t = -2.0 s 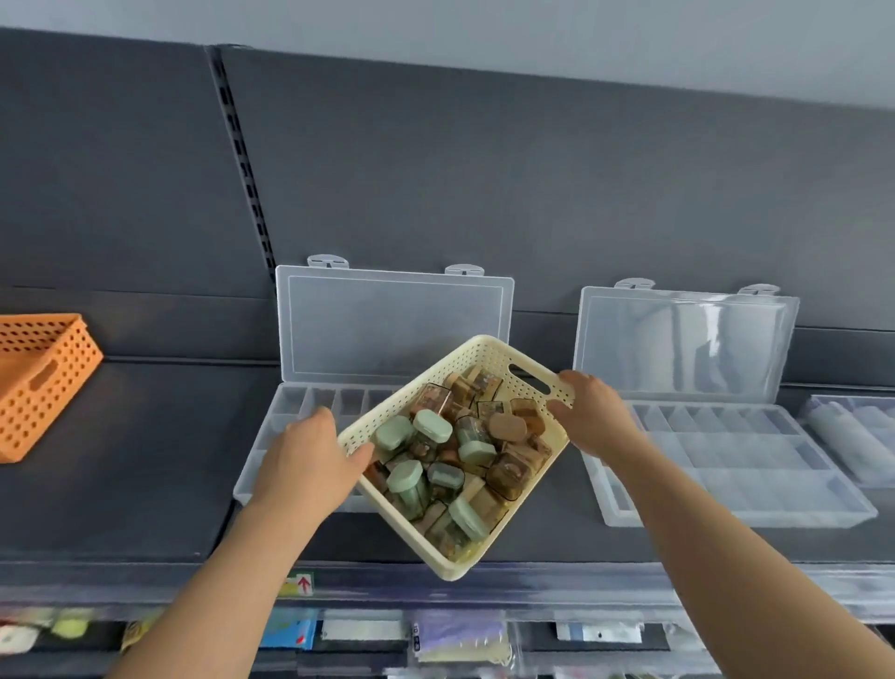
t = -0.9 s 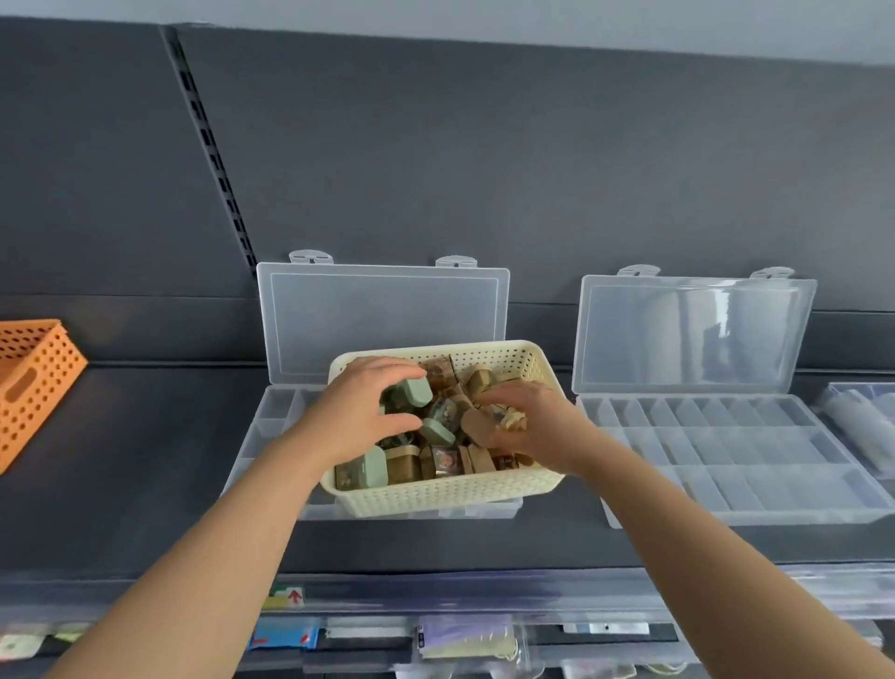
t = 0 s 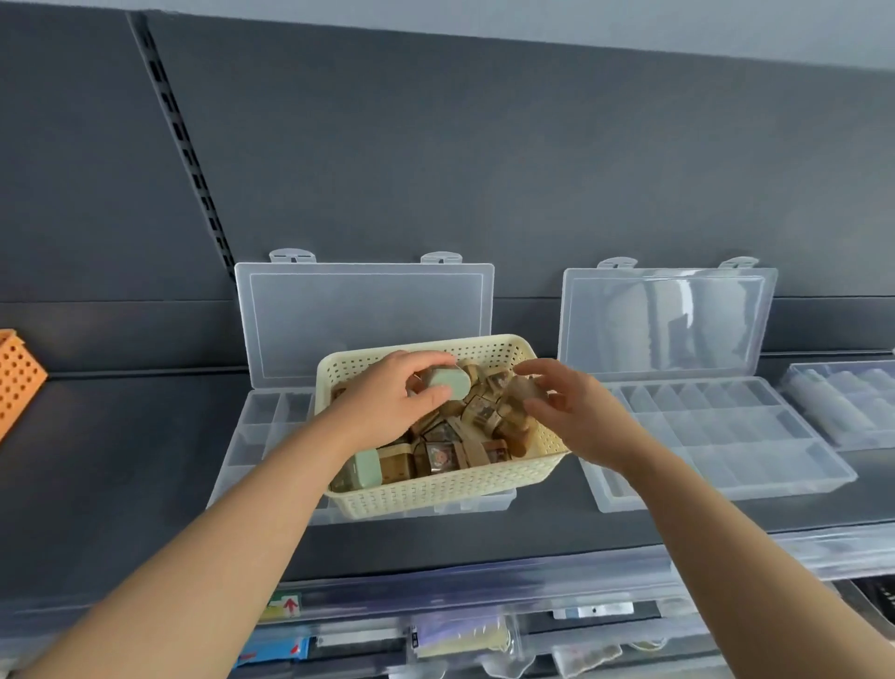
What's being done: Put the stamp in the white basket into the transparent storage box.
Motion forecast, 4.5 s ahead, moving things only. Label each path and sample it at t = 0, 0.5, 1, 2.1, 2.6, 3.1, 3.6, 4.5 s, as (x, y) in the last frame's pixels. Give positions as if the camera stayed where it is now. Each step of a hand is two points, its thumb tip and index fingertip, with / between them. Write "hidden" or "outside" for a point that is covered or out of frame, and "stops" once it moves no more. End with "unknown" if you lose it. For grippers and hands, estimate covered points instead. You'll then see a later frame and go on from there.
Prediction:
green-capped stamp: (446, 384) (695, 353) (669, 361) (622, 364) (616, 382) (608, 402) (603, 402) (591, 404)
tan-capped stamp: (523, 393) (700, 378) (678, 375) (624, 387) (621, 401) (627, 408) (621, 406) (619, 408)
left hand: (449, 384)/(462, 353) (650, 374)/(634, 349) (610, 380)/(596, 371) (591, 384)/(596, 364) (604, 407)/(595, 376) (597, 421)/(590, 391) (593, 417)/(587, 390) (430, 399)/(415, 377)
right hand: (524, 394)/(510, 374) (698, 385)/(698, 354) (677, 382)/(662, 358) (614, 386)/(598, 373) (613, 398)/(601, 390) (622, 402)/(611, 402) (616, 414)/(612, 403) (472, 385)/(467, 373)

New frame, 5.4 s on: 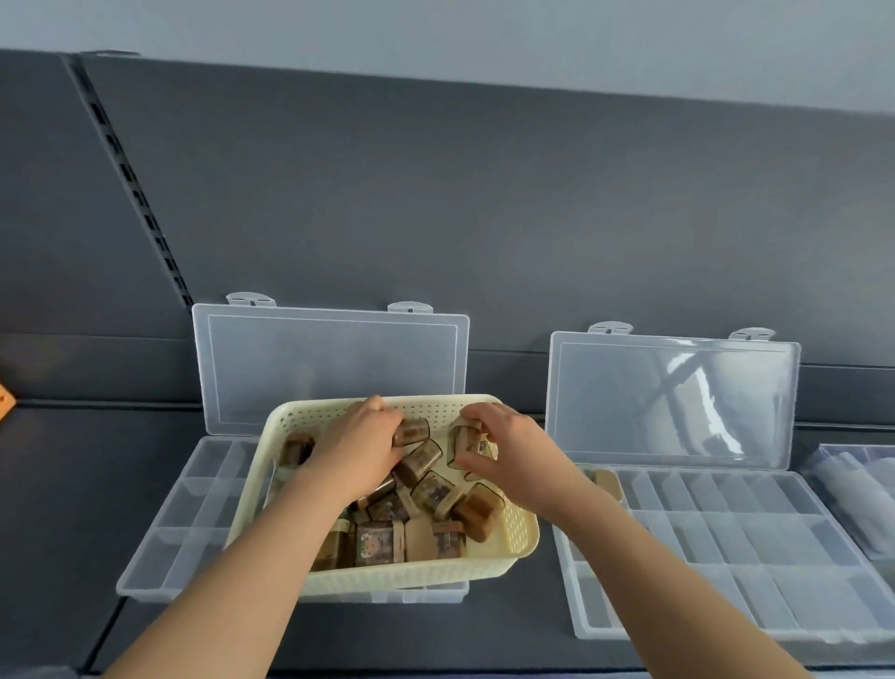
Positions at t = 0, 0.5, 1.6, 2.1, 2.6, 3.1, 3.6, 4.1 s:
green-capped stamp: (362, 459) (362, 457) (300, 430) (584, 464) (612, 522) (594, 524) (606, 472) (597, 462)
green-capped stamp: hidden hidden (395, 447) (653, 485) (691, 512) (672, 494) (642, 477) (635, 483)
left hand: (409, 441)/(407, 414) (365, 474)/(373, 438) (315, 448)/(316, 402) (599, 477)/(600, 431) (614, 539)/(615, 491) (598, 537)/(590, 488) (610, 490)/(600, 439) (599, 474)/(587, 429)
right hand: (452, 451)/(457, 410) (435, 456)/(417, 415) (402, 418)/(385, 420) (644, 489)/(627, 461) (693, 524)/(670, 493) (673, 509)/(656, 479) (644, 487)/(641, 465) (626, 493)/(624, 470)

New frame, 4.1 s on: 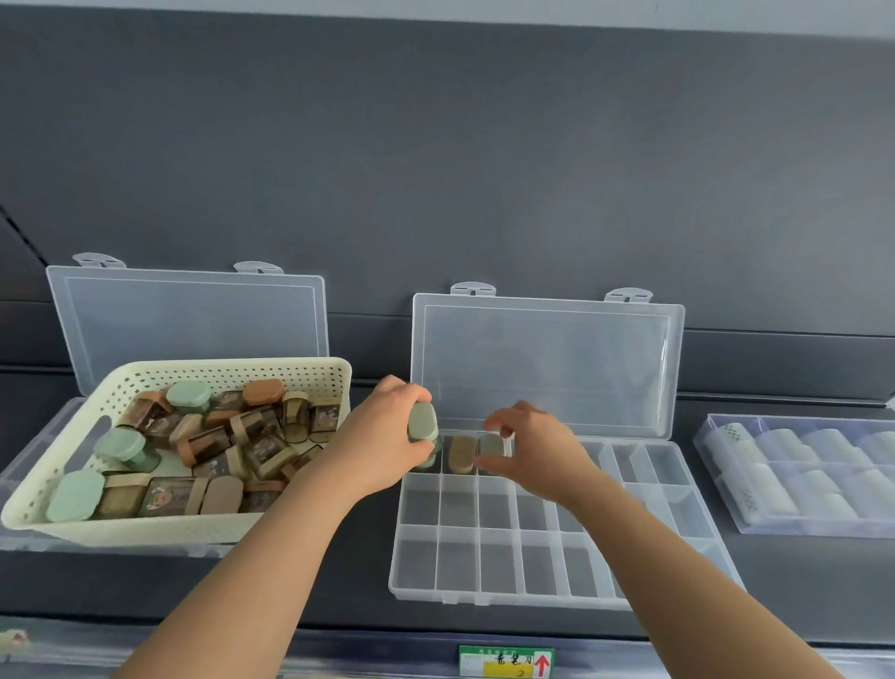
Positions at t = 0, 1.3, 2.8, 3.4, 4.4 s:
tan-capped stamp: (460, 454) (513, 435) hidden hidden (422, 504)
green-capped stamp: (422, 423) (455, 454) hidden (456, 453) (456, 453)
brown-capped stamp: (204, 445) (204, 445) (205, 438) (177, 420) (423, 477)
tan-capped stamp: hidden hidden (250, 422) (252, 424) (515, 477)
left hand: (435, 437)/(432, 392) (453, 461)/(455, 420) (202, 450)/(210, 403) (173, 432)/(198, 403) (431, 493)/(443, 452)
right hand: (475, 457)/(484, 435) (513, 449)/(515, 423) (285, 418)/(283, 386) (249, 428)/(240, 400) (503, 489)/(505, 441)

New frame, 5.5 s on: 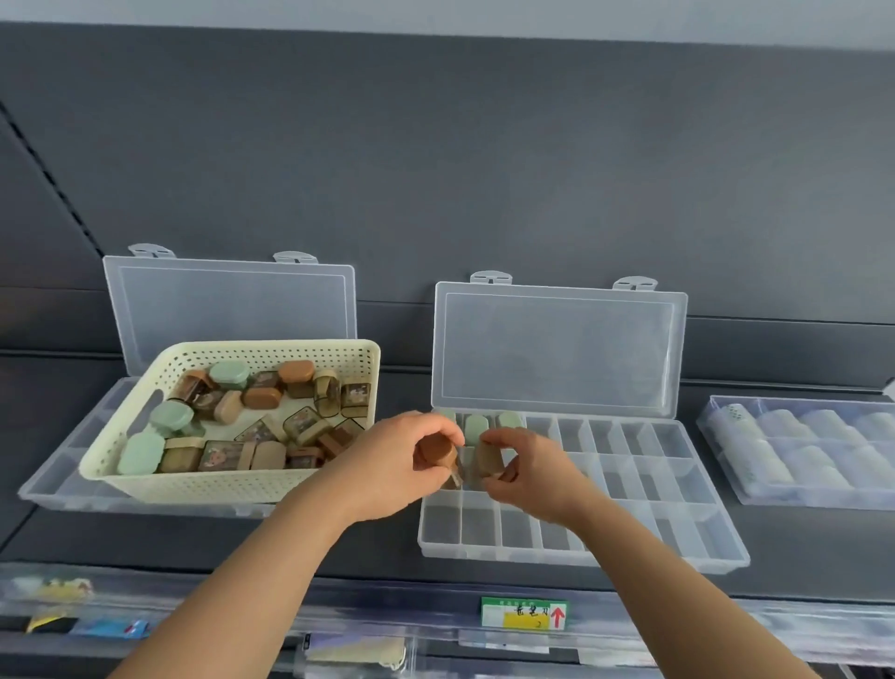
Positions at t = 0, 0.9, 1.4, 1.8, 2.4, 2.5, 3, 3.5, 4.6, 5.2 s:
brown-capped stamp: (438, 451) (444, 522) stops
tan-capped stamp: (488, 459) (474, 468) hidden hidden hidden hidden (469, 470) stops
green-capped stamp: (140, 454) (140, 454) (143, 448) (145, 443) (141, 436) (137, 422) (358, 373) (544, 414) hidden (540, 433)
green-capped stamp: (229, 374) (229, 374) (229, 374) (222, 374) (236, 369) (246, 358) (451, 350) (595, 411) (574, 432) (574, 432)
left hand: (451, 470)/(470, 437) (436, 484)/(454, 452) (173, 424)/(178, 385) (162, 450)/(177, 420) (166, 451)/(166, 427) (159, 432)/(169, 415) (384, 382)/(390, 360) (564, 431)/(553, 396) (337, 367)/(340, 343) (185, 417)/(207, 385)
right hand: (480, 480)/(477, 437) (477, 467)/(469, 444) (290, 389)/(275, 383) (229, 378)/(227, 365) (234, 369)/(224, 349) (245, 359)/(235, 333) (463, 364)/(451, 327) (598, 412)/(606, 387) (389, 373)/(388, 344) (320, 385)/(322, 380)

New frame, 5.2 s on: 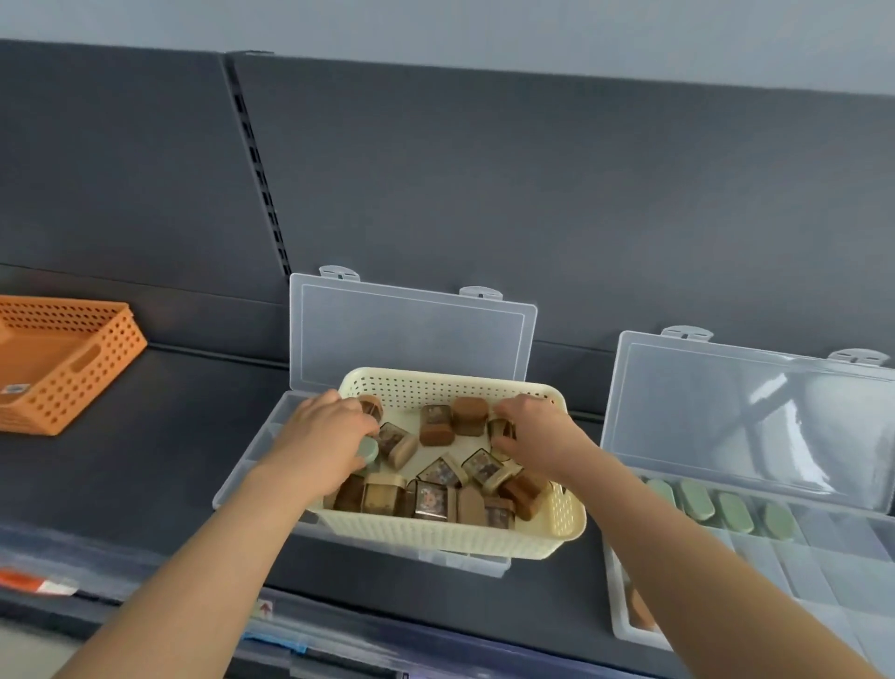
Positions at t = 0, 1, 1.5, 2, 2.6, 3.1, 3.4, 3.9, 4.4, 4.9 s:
beige-capped stamp: (442, 475) (470, 431) (691, 480) (726, 542) (720, 553) stops
beige-capped stamp: (487, 469) (518, 423) (772, 495) (782, 549) (758, 564) stops
tan-capped stamp: (396, 445) (396, 445) (396, 445) (396, 445) (396, 445) (399, 439) (401, 435) (402, 445) (422, 413) (632, 435)
beige-capped stamp: hidden hidden (499, 429) (499, 429) (499, 429) (499, 429) (503, 428) (498, 431) (498, 422) (742, 459)
left hand: (373, 450)/(388, 417) (472, 451)/(478, 419) (711, 500)/(728, 452) (743, 570)/(738, 510) (745, 574)/(723, 519) (508, 450)/(502, 422) (410, 450)/(414, 402) (399, 459)/(424, 422) (435, 431)/(436, 387) (662, 461)/(655, 411)
right hand: (501, 430)/(495, 422) (524, 439)/(519, 411) (788, 493)/(771, 460) (787, 564)/(764, 511) (759, 571)/(747, 526) (581, 463)/(567, 423) (504, 432)/(497, 404) (492, 424)/(482, 398) (496, 440)/(500, 394) (709, 484)/(721, 430)

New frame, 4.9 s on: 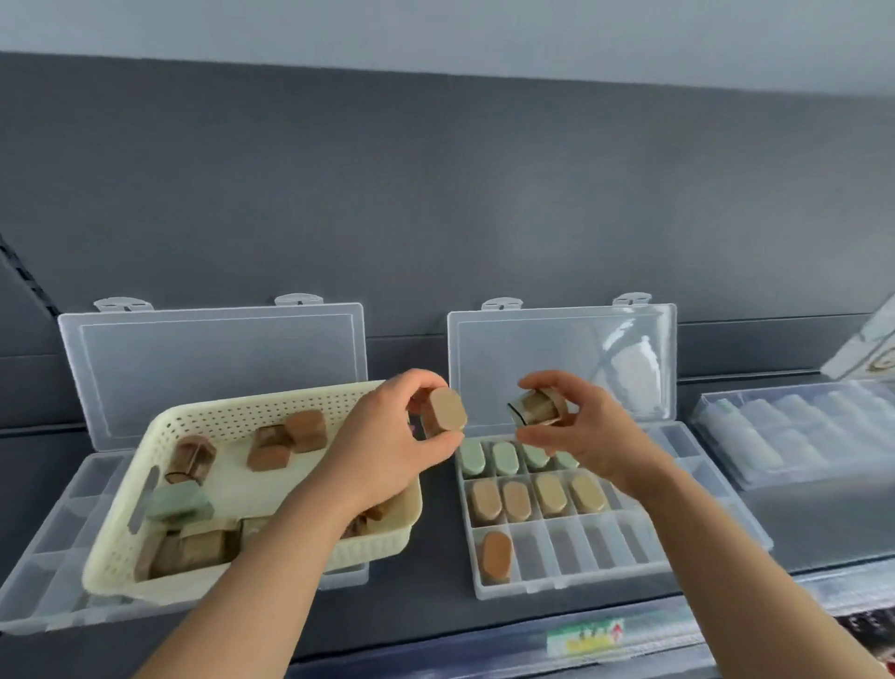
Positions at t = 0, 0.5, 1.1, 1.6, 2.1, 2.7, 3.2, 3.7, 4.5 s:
tan-capped stamp: (442, 412) (625, 479) (614, 489) stops
beige-capped stamp: (537, 409) (661, 465) (645, 487) stops
brown-capped stamp: (268, 449) (268, 449) (268, 449) (268, 449) (266, 444) (277, 451) (439, 386) (583, 476) (523, 556)
brown-capped stamp: (305, 430) (305, 430) (305, 430) (305, 430) (302, 430) (325, 431) (524, 380) (631, 467) (563, 546)
left hand: (467, 430)/(454, 385) (649, 500)/(634, 463) (628, 496)/(617, 454) (433, 430)/(426, 406) (283, 460)/(274, 434) (293, 464)/(280, 425) (468, 400)/(458, 352) (623, 499)/(596, 443) (562, 577)/(526, 511)
right hand: (515, 437)/(519, 387) (672, 474)/(664, 436) (645, 498)/(624, 452) (502, 426)/(485, 395) (307, 431)/(292, 423) (318, 432)/(307, 400) (536, 375)/(523, 352) (653, 480)/(631, 434) (570, 566)/(552, 532)

